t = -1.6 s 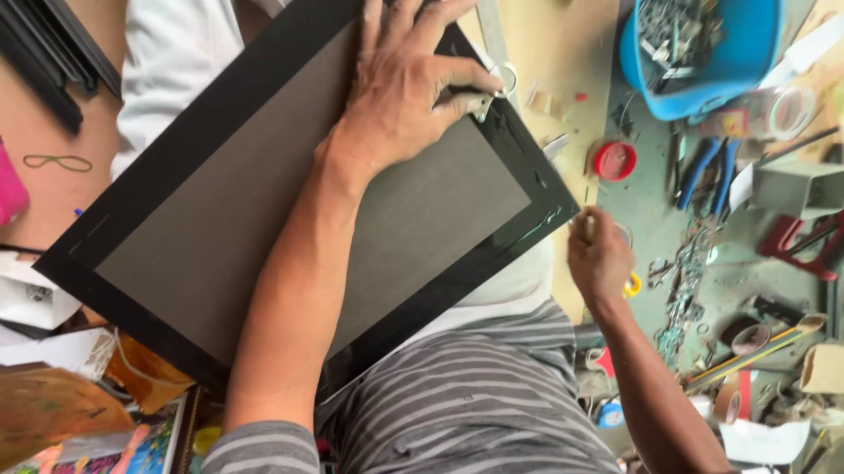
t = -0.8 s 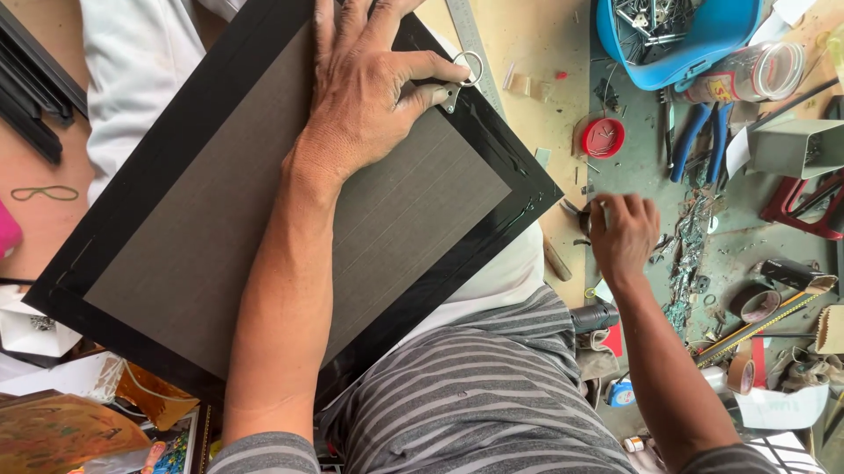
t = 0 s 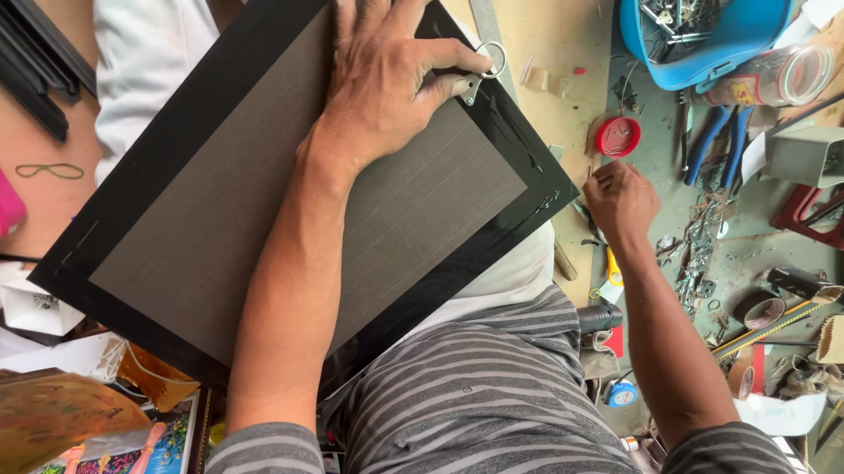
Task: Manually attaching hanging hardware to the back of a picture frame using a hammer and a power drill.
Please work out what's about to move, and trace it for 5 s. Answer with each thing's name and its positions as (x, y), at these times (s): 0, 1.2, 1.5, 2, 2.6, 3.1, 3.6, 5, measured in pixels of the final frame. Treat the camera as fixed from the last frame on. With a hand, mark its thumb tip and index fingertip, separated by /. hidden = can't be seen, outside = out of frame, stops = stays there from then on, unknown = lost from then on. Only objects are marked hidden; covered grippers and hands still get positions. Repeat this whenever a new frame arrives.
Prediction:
black picture frame: (307, 184) (303, 192) (304, 190) (302, 192) (314, 185) (291, 197) (295, 196) (277, 202)
right hand: (596, 181)/(601, 179) (636, 143)/(645, 148) (736, 78)/(733, 72) (695, 131)/(691, 129) (632, 286)/(651, 285) (581, 353)/(591, 340) (573, 367)/(575, 339) (597, 327)/(591, 288)

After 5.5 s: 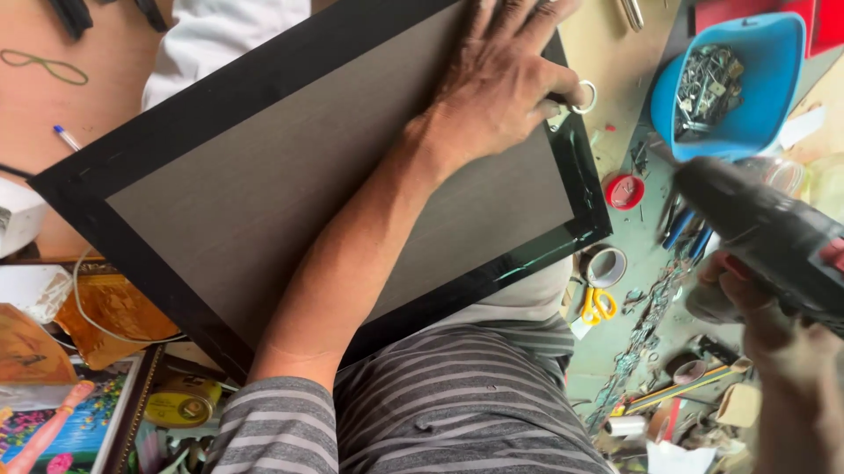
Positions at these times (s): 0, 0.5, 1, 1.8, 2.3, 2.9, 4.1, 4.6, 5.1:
cordless power drill: (765, 237) (703, 188) (694, 185) (694, 177) (681, 179) (646, 314) (593, 355) stops
roll of black tape: (604, 266) (604, 266) (604, 266) (604, 266) (604, 266) (604, 266) (591, 263) (583, 262) (681, 294)
metal ring hanger: (570, 105) (564, 111) (570, 105) (564, 109) (571, 109) (599, 113) (611, 111) stops
black picture frame: (336, 178) (321, 177) (322, 180) (315, 184) (324, 180) (362, 159) (375, 187) stops
left hand: (560, 116)/(583, 104) (545, 100)/(546, 121) (547, 103)/(546, 124) (550, 96)/(559, 105) (544, 97)/(572, 105) (581, 113)/(614, 100) unknown
right hand: (735, 273)/(740, 263) (687, 223)/(663, 195) (723, 214)/(714, 160) (692, 223)/(684, 164) (691, 234)/(688, 184) (627, 305)/(649, 296) (617, 283)/(621, 276) (586, 296)/(589, 285) (664, 309)/(670, 308)

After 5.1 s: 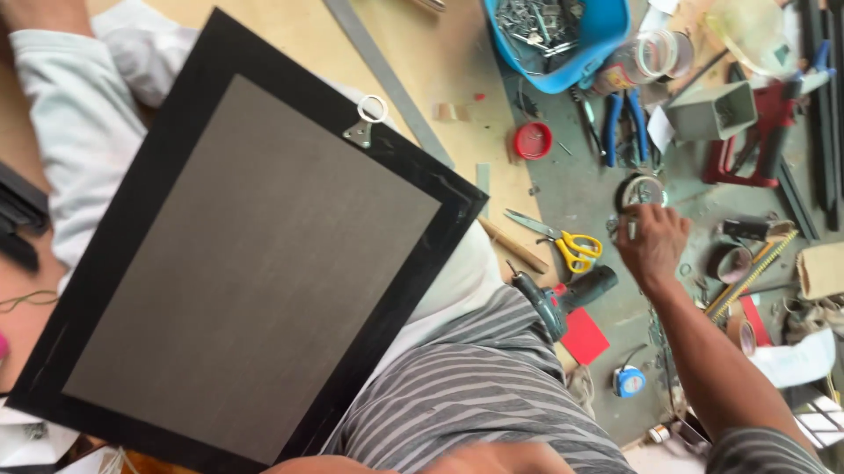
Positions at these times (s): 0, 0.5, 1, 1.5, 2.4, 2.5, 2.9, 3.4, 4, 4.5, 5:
roll of black tape: (644, 195) (698, 148) (703, 62) (691, 42) (715, 8) outside (666, 12) (672, 12) (679, 6) (661, 4) (661, 4)
right hand: (622, 222)/(626, 218) (676, 180)/(684, 184) (672, 90)/(689, 80) (680, 69)/(687, 62) (683, 46)/(702, 37) (678, 33)/(694, 23) (663, 59)/(662, 36) (668, 59)/(679, 27) (665, 54)/(667, 31) (694, 122)/(712, 100) (613, 161)/(615, 161)

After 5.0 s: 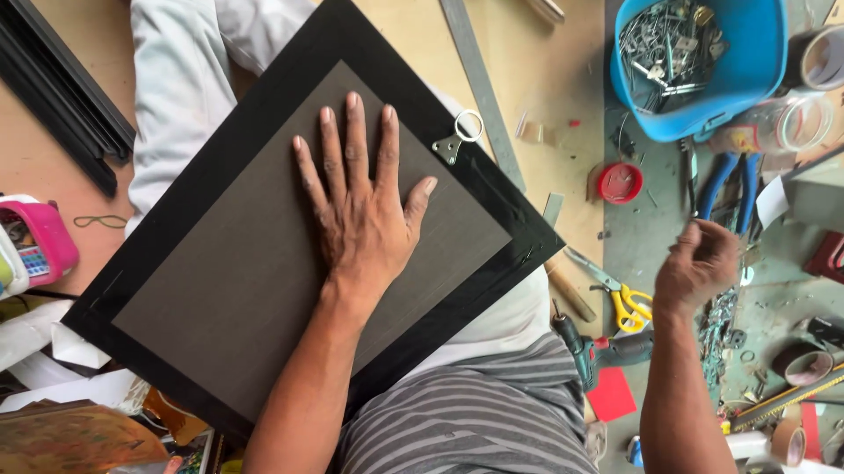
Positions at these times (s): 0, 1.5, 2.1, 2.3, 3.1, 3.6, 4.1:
metal ring hanger: (458, 137) (458, 137) (458, 137) (458, 137) (458, 137) (448, 123) (452, 134)
black picture frame: (313, 263) (308, 257) (311, 246) (309, 246) (316, 244) (310, 251) (316, 256)
left hand: (434, 182)/(391, 112) (423, 179)/(381, 111) (426, 177)/(381, 108) (430, 179)/(383, 109) (428, 182)/(399, 120) (431, 151)/(425, 137) (430, 150)/(425, 141)
right hand: (698, 228)/(701, 228) (673, 201)/(683, 195) (509, 139)/(505, 129) (452, 130)/(448, 121) (449, 135)/(445, 135) (432, 149)/(416, 128) (463, 114)/(464, 99)

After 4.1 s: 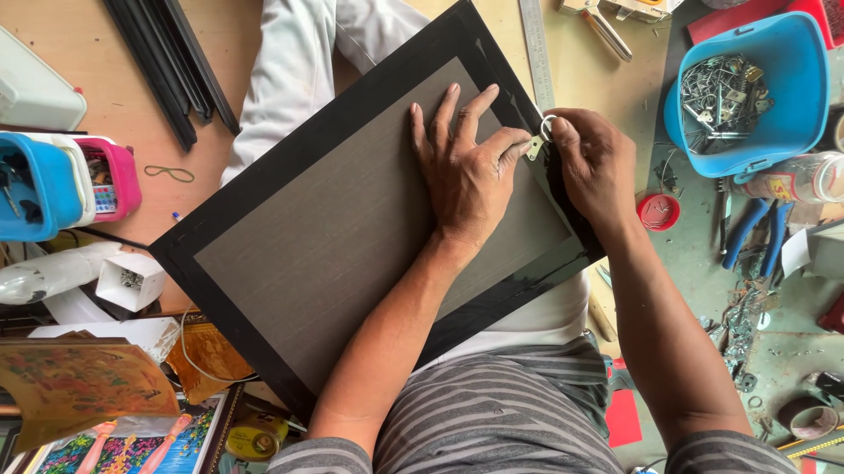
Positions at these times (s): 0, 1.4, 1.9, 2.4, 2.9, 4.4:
wooden-handled hammer: (600, 316) (600, 316) (600, 274) (700, 189) (571, 168) (590, 273)
black picture frame: (382, 237) (382, 234) (375, 230) (371, 231) (366, 233) (364, 235)
right hand: (561, 118)/(560, 106) (605, 133)/(597, 127) (589, 293)/(594, 281) (674, 232)/(676, 222) (635, 207)/(643, 180) (578, 275)/(581, 263)

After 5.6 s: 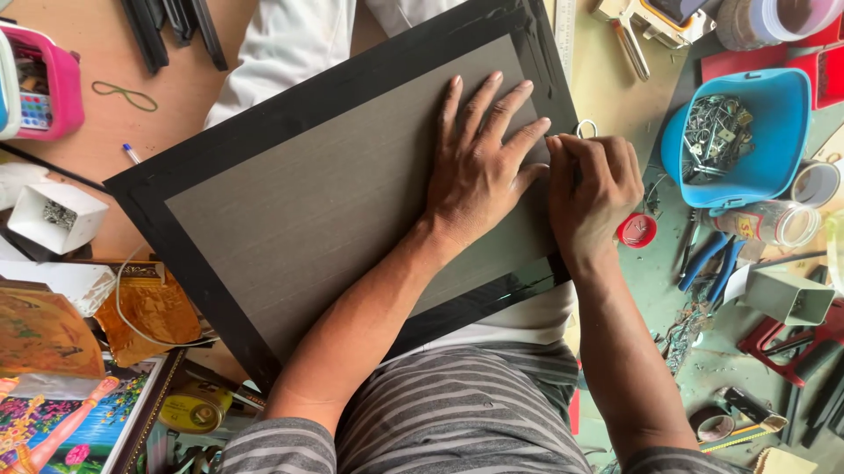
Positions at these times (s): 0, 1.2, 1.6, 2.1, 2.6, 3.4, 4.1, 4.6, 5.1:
black picture frame: (363, 204) (390, 197) (402, 190) (401, 192) (408, 185) (370, 215) (355, 208) stops
left hand: (542, 172)/(544, 123) (548, 179)/(553, 134) (546, 178)/(552, 137) (544, 179)/(550, 138) (545, 176)/(550, 136) (554, 174)/(533, 90) (546, 174)/(533, 94) (537, 179)/(542, 99) (536, 178)/(535, 100)
right hand: (554, 138)/(566, 143) (698, 209)/(694, 211) (679, 251)/(680, 247) (643, 262)/(646, 267) (667, 251)/(674, 252) (613, 160)/(619, 160) (554, 146)/(563, 143) (553, 154)/(556, 146) (554, 159)/(553, 145)

